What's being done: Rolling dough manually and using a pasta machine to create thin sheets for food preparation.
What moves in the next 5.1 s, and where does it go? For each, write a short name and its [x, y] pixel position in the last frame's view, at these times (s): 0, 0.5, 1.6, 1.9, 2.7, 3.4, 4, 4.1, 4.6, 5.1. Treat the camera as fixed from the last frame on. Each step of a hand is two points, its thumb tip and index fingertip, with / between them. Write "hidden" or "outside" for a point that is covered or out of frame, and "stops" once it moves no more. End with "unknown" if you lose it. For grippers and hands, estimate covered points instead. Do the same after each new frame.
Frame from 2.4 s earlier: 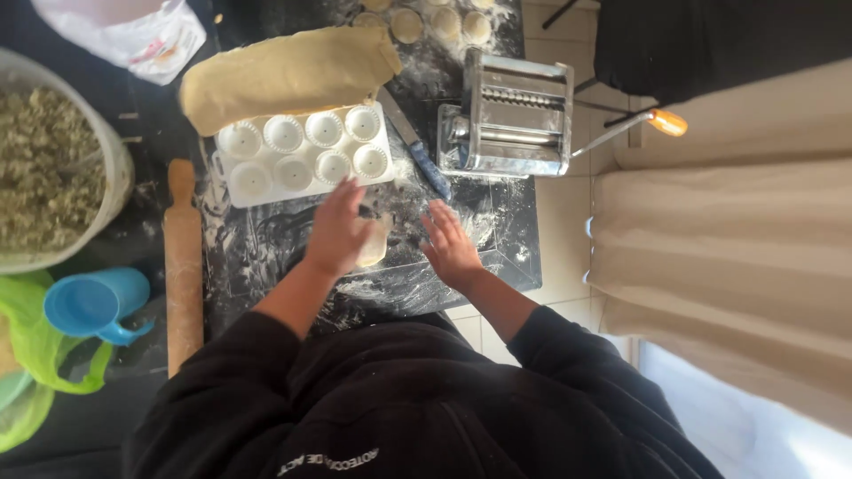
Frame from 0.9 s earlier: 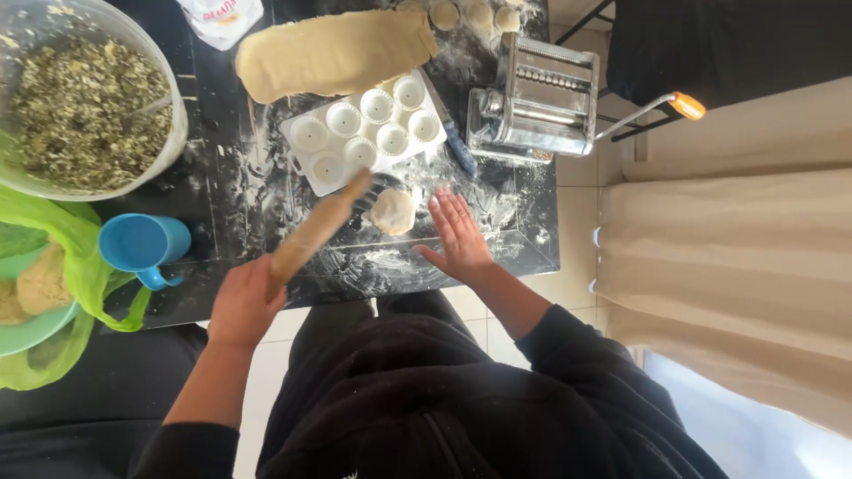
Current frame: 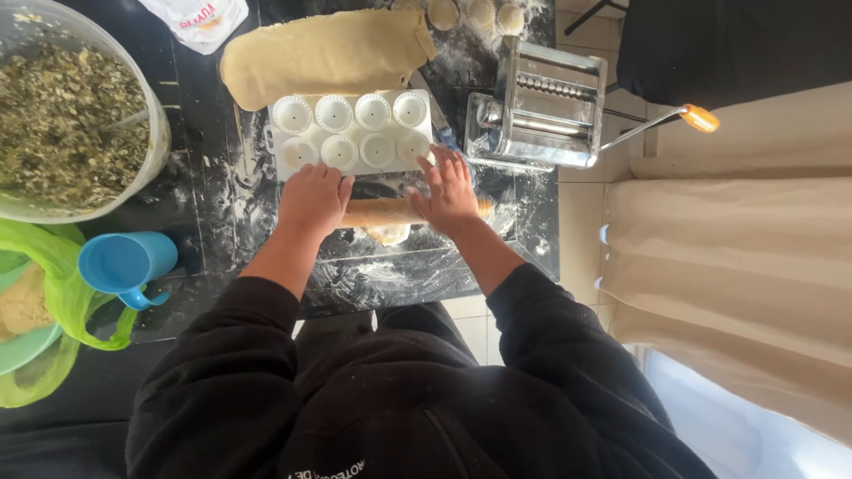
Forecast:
wooden rolling pin: [383, 213] [386, 231] [391, 229] [393, 211] [393, 215] [392, 221] [391, 178] [391, 176] [393, 214] [391, 261]
left hand: [349, 181]/[334, 186] [350, 217]/[338, 211] [366, 221]/[343, 183] [370, 184]/[349, 144] [360, 201]/[344, 162] [367, 203]/[349, 165] [357, 141]/[348, 110] [356, 136]/[348, 107] [364, 205]/[349, 165] [370, 294]/[359, 254]
right hand: [410, 190]/[421, 155] [414, 234]/[425, 198] [422, 226]/[431, 193] [421, 188]/[426, 154] [416, 206]/[425, 169] [409, 211]/[421, 170] [409, 141]/[421, 97] [408, 136]/[420, 92] [411, 213]/[425, 170] [413, 293]/[421, 249]

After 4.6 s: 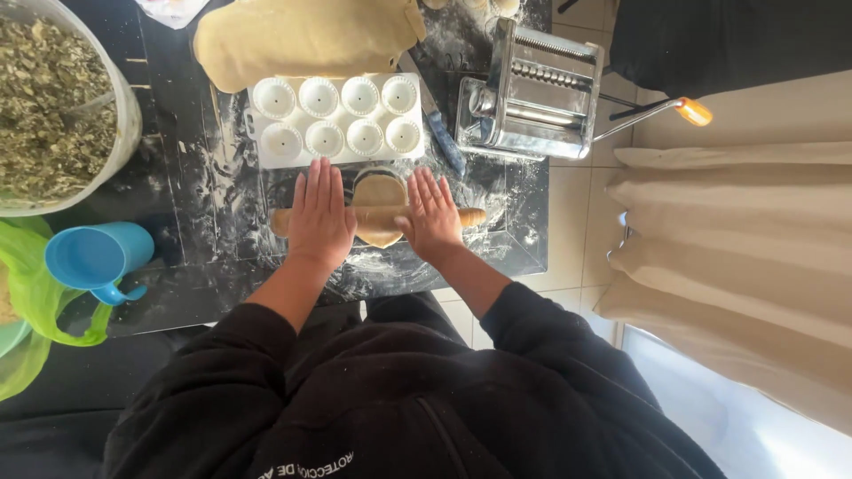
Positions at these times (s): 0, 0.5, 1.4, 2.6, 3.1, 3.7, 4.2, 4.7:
wooden rolling pin: [378, 220] [376, 268] [381, 171] [385, 233] [393, 221] [392, 182] [390, 153] [388, 233]
small round piece of dough: [379, 210] [379, 210] [379, 210] [379, 210] [379, 210] [379, 210] [379, 210] [392, 197]
left hand: [348, 210]/[332, 168] [353, 302]/[342, 262] [350, 133]/[345, 101] [368, 247]/[355, 210] [378, 247]/[365, 201] [377, 161]/[357, 115] [369, 107]/[349, 63] [355, 248]/[351, 222]
right hand: [397, 218]/[413, 174] [398, 298]/[407, 255] [399, 140]/[416, 93] [405, 256]/[418, 211] [410, 241]/[428, 197] [405, 158]/[423, 112] [404, 114]/[420, 70] [395, 183]/[398, 153]

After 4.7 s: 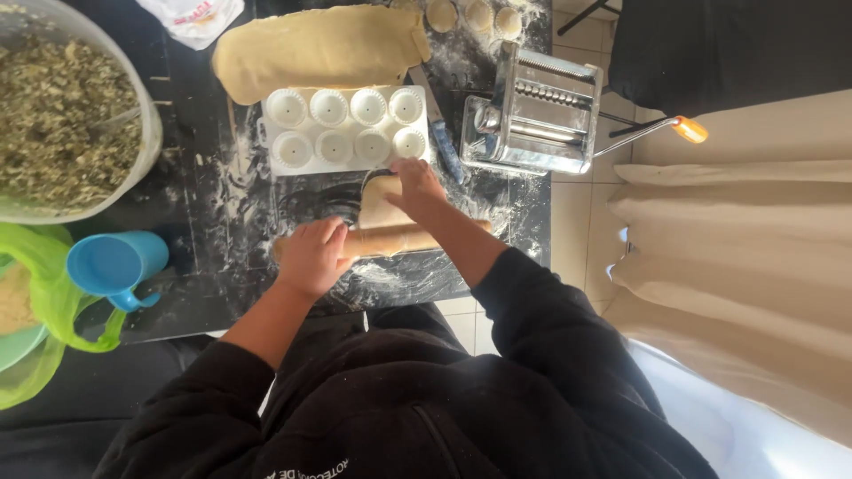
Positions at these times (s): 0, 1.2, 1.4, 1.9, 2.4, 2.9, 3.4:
wooden rolling pin: [381, 241] [383, 224] [384, 213] [386, 242] [246, 242] [222, 210] [186, 229]
small round piece of dough: [386, 209] [367, 230] [367, 230] [367, 230] [365, 225] [391, 228] [401, 224]
left hand: [348, 256]/[345, 230] [369, 222]/[352, 187] [363, 201]/[350, 174] [361, 263]/[357, 231] [232, 288]/[201, 267] [228, 270]/[187, 255] [324, 255]/[307, 224]
right hand: [388, 194]/[392, 166] [405, 217]/[417, 190] [404, 194]/[415, 157] [409, 257]/[417, 219] [378, 223]/[406, 201] [408, 219]/[408, 206] [406, 238]/[403, 228]

